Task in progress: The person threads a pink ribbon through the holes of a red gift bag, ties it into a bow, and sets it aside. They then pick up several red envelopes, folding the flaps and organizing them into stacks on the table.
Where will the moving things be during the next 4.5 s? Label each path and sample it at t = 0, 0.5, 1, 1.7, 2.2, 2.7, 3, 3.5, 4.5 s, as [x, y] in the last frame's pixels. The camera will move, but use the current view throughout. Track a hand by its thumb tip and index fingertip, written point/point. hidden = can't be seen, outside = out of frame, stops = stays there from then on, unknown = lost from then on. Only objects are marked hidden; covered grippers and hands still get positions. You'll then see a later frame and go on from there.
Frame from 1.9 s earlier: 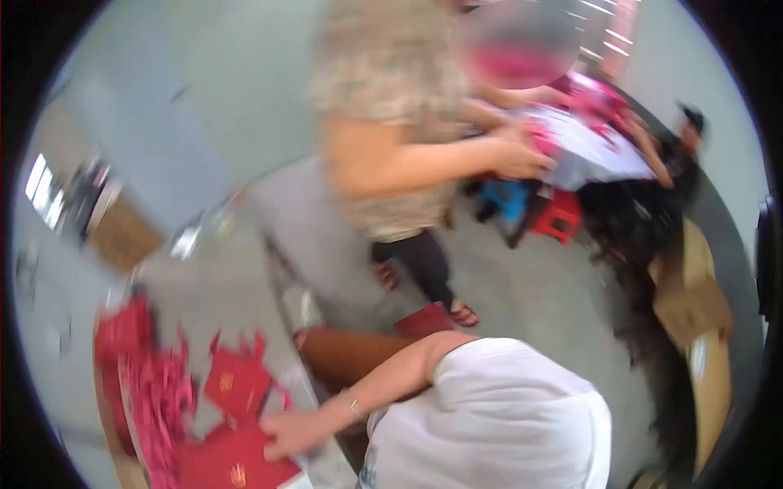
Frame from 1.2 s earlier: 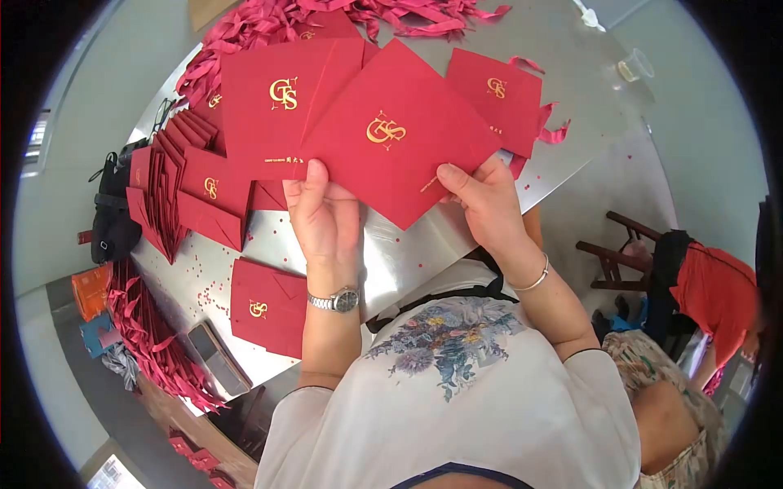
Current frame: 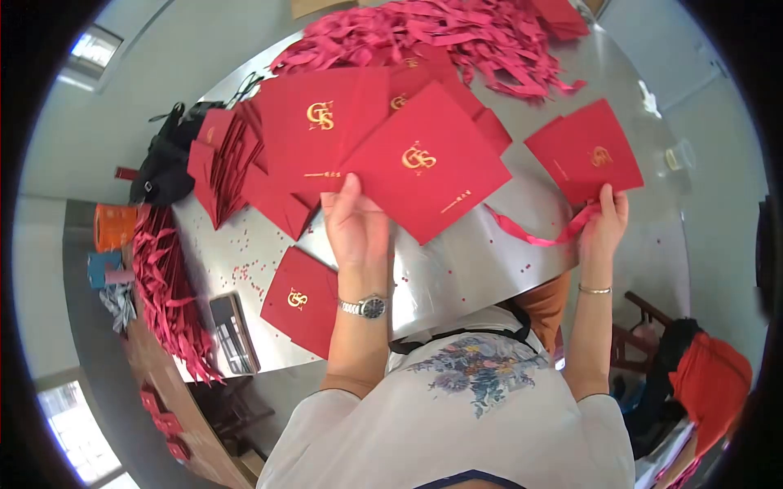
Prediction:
red gift bag with gold logo: [321, 125] [320, 125] [321, 127] [321, 130] [360, 122] [390, 144] [390, 143] [393, 120] [384, 134]
red gift bag with gold logo: [426, 163] [429, 167] [427, 168] [424, 170] [445, 190] [457, 210] [458, 198] [456, 185] [461, 197]
red gift bag with gold logo: [590, 153] [594, 158] [588, 156] [583, 155] [582, 154] [548, 151] stops
red gift bag with gold logo: [276, 202] [276, 202] [276, 202] [276, 202] [276, 202] [276, 202] [276, 202] [235, 194] [608, 143]
right hand: [606, 183]/[607, 184] [605, 192]/[606, 187] [602, 191]/[602, 188] [600, 192]/[599, 189] [598, 189]/[598, 188] [546, 179]/[555, 149] [304, 223]/[264, 215] [277, 173]/[257, 163] [627, 186]/[647, 167]

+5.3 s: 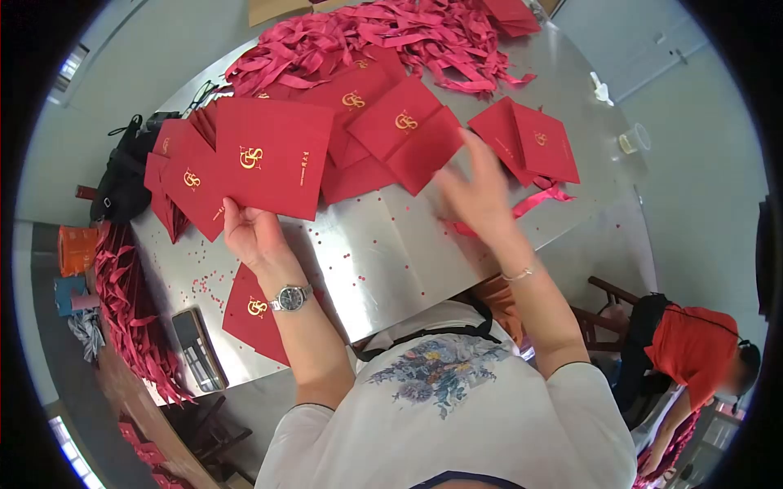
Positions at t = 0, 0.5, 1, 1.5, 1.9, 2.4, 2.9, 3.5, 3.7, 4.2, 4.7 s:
red gift bag with gold logo: [193, 180] [188, 190] [184, 193] [182, 203] [179, 203] [176, 210] [174, 217] [158, 234] [124, 257] [103, 379] [127, 258]
red gift bag with gold logo: [269, 158] [261, 160] [250, 162] [245, 162] [244, 163] [234, 168] [224, 173] [203, 183] [190, 199] [135, 297] [217, 201]
red gift bag with gold logo: [257, 312] [257, 312] [257, 312] [257, 312] [257, 312] [257, 312] [257, 312] [257, 312] [257, 326] [267, 296] [409, 189]
red gift bag with gold logo: [407, 132] [443, 98] [474, 102] [364, 100] [347, 102] [410, 66] [445, 76] [335, 126] stops
left hand: [222, 198]/[223, 182] [217, 203]/[217, 188] [213, 205]/[213, 189] [209, 211]/[208, 195] [206, 214]/[205, 199] unknown
right hand: [449, 172]/[468, 131] [481, 135]/[487, 109] [526, 133]/[517, 116] [373, 141]/[369, 118] [344, 161]/[345, 121] [458, 67]/[462, 50] [511, 84]/[510, 72] [339, 201]/[328, 170] [292, 291]/[271, 264] [291, 281]/[284, 260] [466, 187]/[460, 165]

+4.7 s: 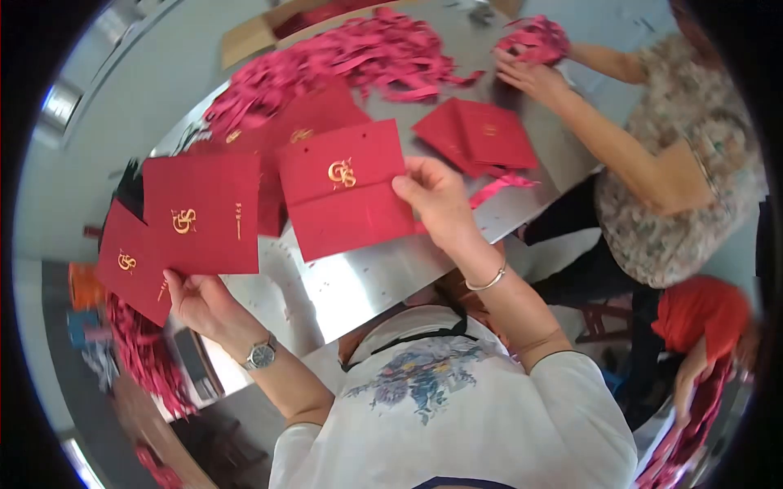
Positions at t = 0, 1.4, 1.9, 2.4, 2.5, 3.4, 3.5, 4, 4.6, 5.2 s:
red gift bag with gold logo: [131, 263] [341, 119] [330, 128] [429, 128] [470, 100] [478, 103] [480, 101] [513, 80] stops
red gift bag with gold logo: [202, 214] [450, 150] [502, 95] [482, 111] [482, 111] hidden hidden hidden hidden hidden
red gift bag with gold logo: [443, 134] [443, 134] [443, 134] [438, 130] [437, 130] [428, 123] [432, 113] [474, 103] [484, 108] [484, 108]
red gift bag with gold logo: [347, 188] [506, 110] [506, 110] hidden hidden hidden hidden hidden hidden hidden
red gift bag with gold logo: [306, 126] [306, 126] [306, 126] [306, 126] [306, 126] [306, 126] [306, 126] [306, 126] [306, 126] [298, 157]
pink ribbon: [486, 193] [486, 193] [486, 193] [486, 193] [486, 193] [486, 193] [486, 193] [486, 193] [486, 193] [471, 214]
left hand: [162, 275]/[160, 258] [364, 157]/[351, 140] [348, 163]/[333, 143] [427, 192]/[422, 170] [425, 207]/[420, 184] [375, 256]/[371, 236] [373, 258]/[369, 237] [355, 244]/[348, 224] [390, 244]/[394, 236] [274, 144]/[261, 138]
right hand: [397, 180]/[391, 163] [475, 184]/[472, 169] [528, 127]/[523, 117] [469, 151]/[471, 131] [498, 130]/[497, 114] [450, 156]/[445, 107] [464, 138]/[453, 106] [493, 132]/[493, 111] [409, 228]/[400, 201] [384, 243]/[382, 236]

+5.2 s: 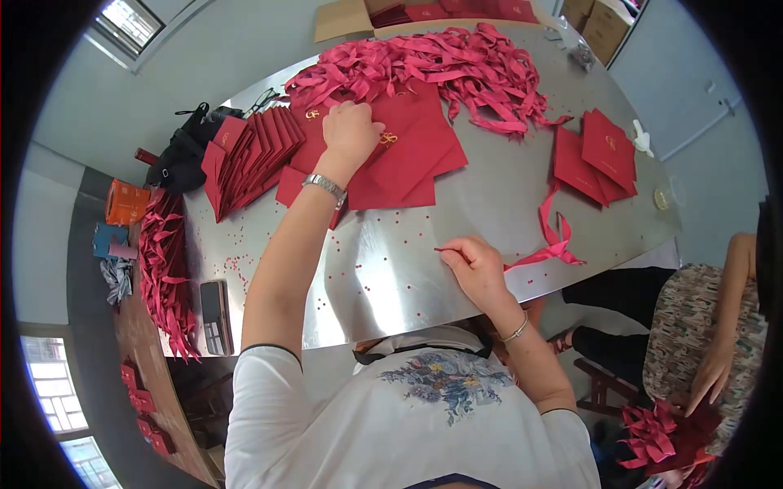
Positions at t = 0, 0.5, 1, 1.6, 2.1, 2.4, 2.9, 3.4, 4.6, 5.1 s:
red gift bag with gold logo: [394, 147] [429, 237] [439, 261] [438, 276] [445, 288] [443, 294] [456, 283] [445, 258] [454, 262] [454, 265]
pink ribbon: [532, 258] [538, 262] [531, 264] [531, 263] [547, 260] [561, 264] [472, 234] [497, 231] [462, 222] [456, 224]
left hand: [376, 126]/[365, 117] [418, 207]/[426, 192] [443, 234]/[446, 220] [438, 244]/[443, 230] [443, 248]/[453, 239] [448, 247]/[452, 252] [421, 240]/[422, 224] [416, 232]/[411, 228] [417, 247]/[416, 237] [414, 247]/[416, 241]
right hand: [445, 255]/[446, 247] [461, 239]/[465, 234] [462, 233]/[467, 233] [455, 238]/[461, 238] [455, 251]/[462, 236] [461, 261]/[469, 246] [478, 250]/[485, 236] [540, 256]/[540, 236] [441, 256]/[447, 246] [426, 247]/[429, 243]

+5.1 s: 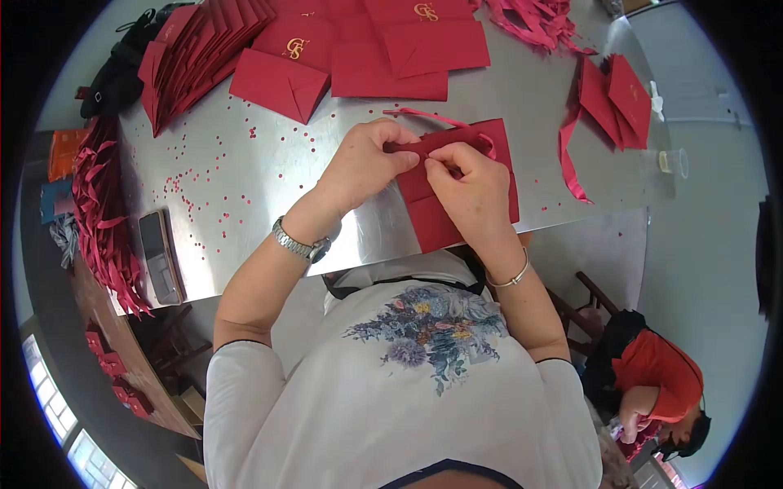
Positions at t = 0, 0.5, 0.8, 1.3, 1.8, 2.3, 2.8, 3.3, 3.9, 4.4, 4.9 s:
red gift bag with gold logo: [458, 186] [461, 179] [458, 180] [459, 178] [462, 173] [464, 168] [466, 177] [469, 163] [466, 160] [466, 167] [467, 174]
pink ribbon: [485, 141] [475, 133] [470, 128] [466, 125] [457, 118] [404, 110] [457, 121] [472, 139] [411, 143] [420, 156] [415, 156]
left hand: [413, 159]/[415, 151] [407, 156]/[407, 148] [409, 154]/[407, 147] [407, 155]/[405, 147] [408, 155]/[404, 145] [408, 156]/[401, 147] [414, 156]/[419, 149] [401, 146]/[407, 142] [332, 87]/[331, 82] [401, 112]/[405, 102] [359, 94]/[364, 86]
right hand: [432, 161]/[435, 156] [425, 158]/[434, 162] [433, 155]/[435, 151] [428, 152]/[430, 151] [426, 150]/[428, 148] [424, 144]/[421, 127] [425, 169]/[435, 153] [463, 206]/[475, 165] [456, 205]/[496, 149] [459, 212]/[493, 159] [464, 218]/[495, 166]

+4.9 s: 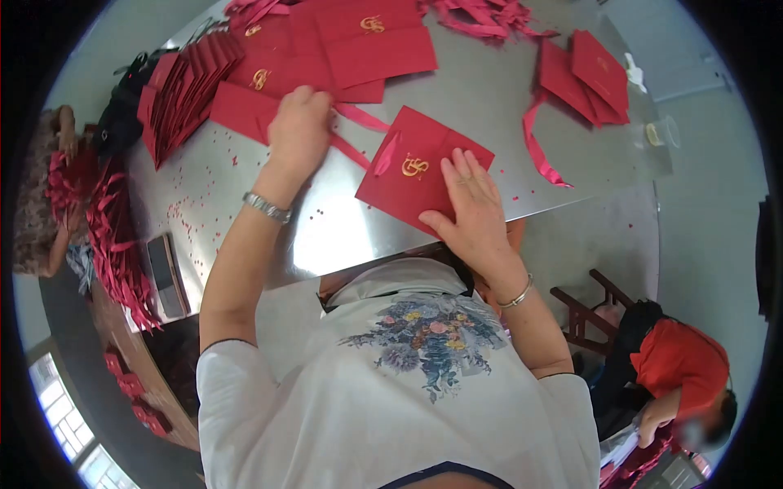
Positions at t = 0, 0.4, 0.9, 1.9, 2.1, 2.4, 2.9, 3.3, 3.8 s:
red gift bag with gold logo: [422, 171] [434, 173] [434, 160] [413, 179] [409, 183] [409, 187] [410, 194] [405, 200] [412, 204]
pink ribbon: [379, 164] [389, 156] [371, 162] [375, 98] [370, 102] [367, 106] [361, 110] [341, 113] [341, 113]
pink ribbon: [533, 144] [533, 144] [518, 112] [574, 182] [537, 178] [528, 175] [531, 174] [526, 176] [428, 151]
left hand: [317, 115]/[321, 107] [391, 116]/[399, 92] [422, 119]/[427, 102] [402, 141]/[391, 126] [403, 144]/[399, 128] [404, 147]/[405, 136] [400, 148]/[405, 142] [403, 144]/[411, 139] [339, 101]/[340, 95]
right hand: [426, 214]/[449, 159] [504, 141]/[526, 116] [538, 128]/[530, 111] [499, 115]/[504, 112] [441, 141]/[443, 132] [424, 143]/[427, 140] [419, 143]/[424, 132] [411, 156]/[424, 142] [426, 164]/[429, 140]

